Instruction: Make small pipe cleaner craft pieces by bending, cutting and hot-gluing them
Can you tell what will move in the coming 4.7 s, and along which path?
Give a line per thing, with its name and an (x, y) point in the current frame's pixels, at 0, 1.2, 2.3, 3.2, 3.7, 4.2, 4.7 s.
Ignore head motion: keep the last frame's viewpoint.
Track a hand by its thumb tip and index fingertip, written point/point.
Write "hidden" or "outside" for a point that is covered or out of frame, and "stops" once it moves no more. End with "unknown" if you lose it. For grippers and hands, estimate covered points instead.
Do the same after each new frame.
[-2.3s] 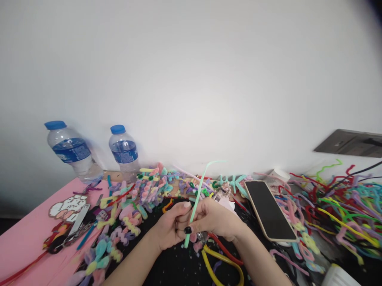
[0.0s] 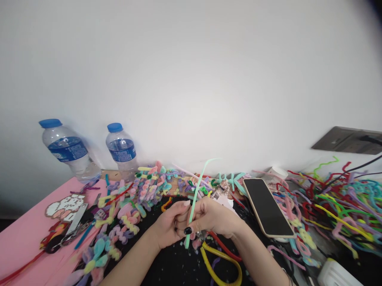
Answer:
long mint green pipe cleaner: (196, 192) (197, 192) (207, 181) (206, 188) stops
left hand: (188, 203)/(176, 215) (189, 203)/(176, 215) (186, 200)/(176, 212) (191, 202)/(185, 220) stops
right hand: (187, 231)/(184, 232) (187, 233)/(185, 233) (189, 212)/(192, 218) (187, 211)/(189, 210) stops

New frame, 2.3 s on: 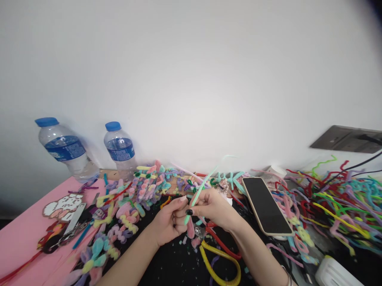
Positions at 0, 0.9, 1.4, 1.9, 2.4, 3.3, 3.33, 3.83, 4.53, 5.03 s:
long mint green pipe cleaner: (207, 180) (205, 187) (204, 187) (205, 187) (205, 187) (226, 181) (227, 182) (235, 195) (226, 215) (231, 211)
left hand: (185, 199)/(175, 211) (190, 201)/(184, 219) (190, 204)/(185, 219) (191, 202)/(184, 221) (191, 202)/(184, 222) (192, 201)/(189, 191) (192, 201)/(189, 192) (189, 197)/(184, 193) (181, 190)/(179, 192) (178, 188)/(176, 193)
right hand: (188, 211)/(191, 217) (186, 210)/(188, 209) (186, 213)/(188, 211) (186, 213)/(189, 212) (187, 212)/(189, 211) (195, 187)/(198, 194) (195, 187)/(197, 194) (190, 191)/(191, 202) (197, 189)/(195, 196) (203, 183)/(202, 192)

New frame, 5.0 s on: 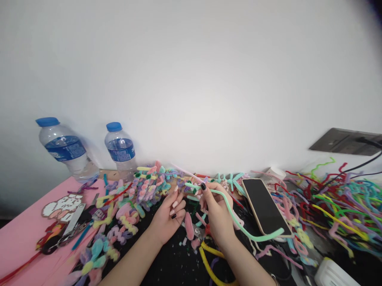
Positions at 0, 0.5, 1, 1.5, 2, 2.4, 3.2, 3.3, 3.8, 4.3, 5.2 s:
long mint green pipe cleaner: (232, 213) (233, 211) (227, 238) (227, 239) (226, 238) (226, 236) (227, 237) (226, 237) (231, 265) outside outside
left hand: (178, 189)/(177, 194) (179, 190)/(176, 200) (182, 190)/(182, 193) (183, 190)/(183, 191) (179, 193)/(178, 197) (185, 195)/(182, 194) (182, 190)/(179, 195) (179, 188)/(177, 196) (174, 188)/(173, 181) (179, 219)/(186, 221) (179, 221)/(182, 220)
right hand: (203, 184)/(202, 193) (203, 186)/(201, 187) (202, 192)/(192, 190) (203, 193)/(194, 189) (203, 192)/(193, 189) (204, 192)/(195, 189) (204, 191)/(194, 186) (204, 192)/(194, 187) (205, 204)/(195, 200) (193, 253)/(182, 241) (195, 250)/(182, 232)

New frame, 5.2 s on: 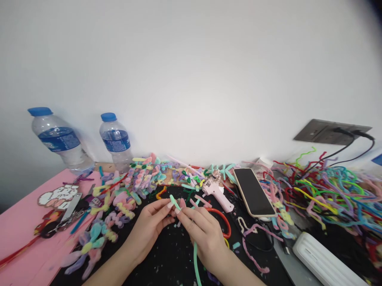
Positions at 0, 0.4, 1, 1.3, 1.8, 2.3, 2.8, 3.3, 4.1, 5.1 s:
long mint green pipe cleaner: (195, 256) (195, 257) (195, 258) (195, 258) (195, 258) (195, 258) (196, 258) (197, 258) (194, 251) (197, 265)
small pink hot glue gun: (216, 192) (216, 192) (216, 192) (216, 192) (216, 192) (216, 192) (216, 192) (216, 192) (216, 192) (230, 187)
right hand: (188, 227)/(176, 211) (188, 227)/(175, 212) (186, 227)/(174, 213) (187, 227)/(174, 214) (185, 228)/(175, 215) (185, 229)/(174, 216) (186, 227)/(175, 215) (189, 226)/(178, 212) (190, 224)/(179, 209) (219, 191)/(221, 193)

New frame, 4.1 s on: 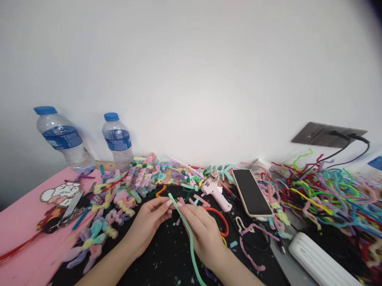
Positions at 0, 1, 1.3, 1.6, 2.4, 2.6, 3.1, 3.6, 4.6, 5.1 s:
long mint green pipe cleaner: (192, 248) (195, 262) (192, 263) (192, 269) (193, 268) (193, 268) (193, 269) stops
small pink hot glue gun: (214, 191) (229, 187) (220, 199) (215, 204) stops
left hand: (173, 202)/(175, 204) (173, 202)/(175, 207) (175, 203)/(176, 209) (177, 209)/(178, 217) (177, 210)/(176, 218) (177, 210)/(176, 217) (177, 210)/(175, 218) (178, 210)/(176, 219) stops
right hand: (189, 223)/(178, 207) (218, 191)/(219, 193) (214, 202)/(212, 203) (208, 212)/(209, 212) (206, 214)/(211, 217) (206, 213)/(212, 217) (206, 214)/(209, 214) stops

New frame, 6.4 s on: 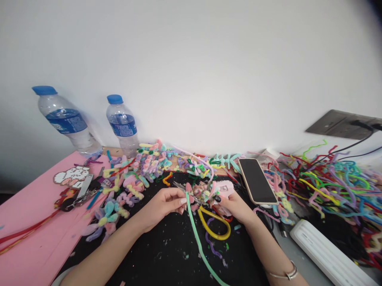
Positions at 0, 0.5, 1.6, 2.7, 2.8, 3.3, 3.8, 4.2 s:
long mint green pipe cleaner: (201, 249) (201, 250) (194, 248) (215, 241) (215, 241) (212, 246) (214, 246) (225, 248)
small pink hot glue gun: (222, 191) (222, 190) (224, 172) (222, 176) stops
left hand: (187, 200)/(187, 206) (187, 200)/(186, 206) (185, 195)/(185, 202) (187, 194)/(188, 201) (187, 193)/(188, 200) (187, 193)/(190, 200) (188, 196)/(190, 202) (193, 209)/(191, 218)
right hand: (214, 198)/(216, 201) (215, 199)/(216, 202) (226, 183)/(229, 168) (196, 209)/(199, 216) (196, 209)/(198, 214) (195, 209)/(193, 214) (196, 211)/(196, 216) (204, 205)/(205, 216)

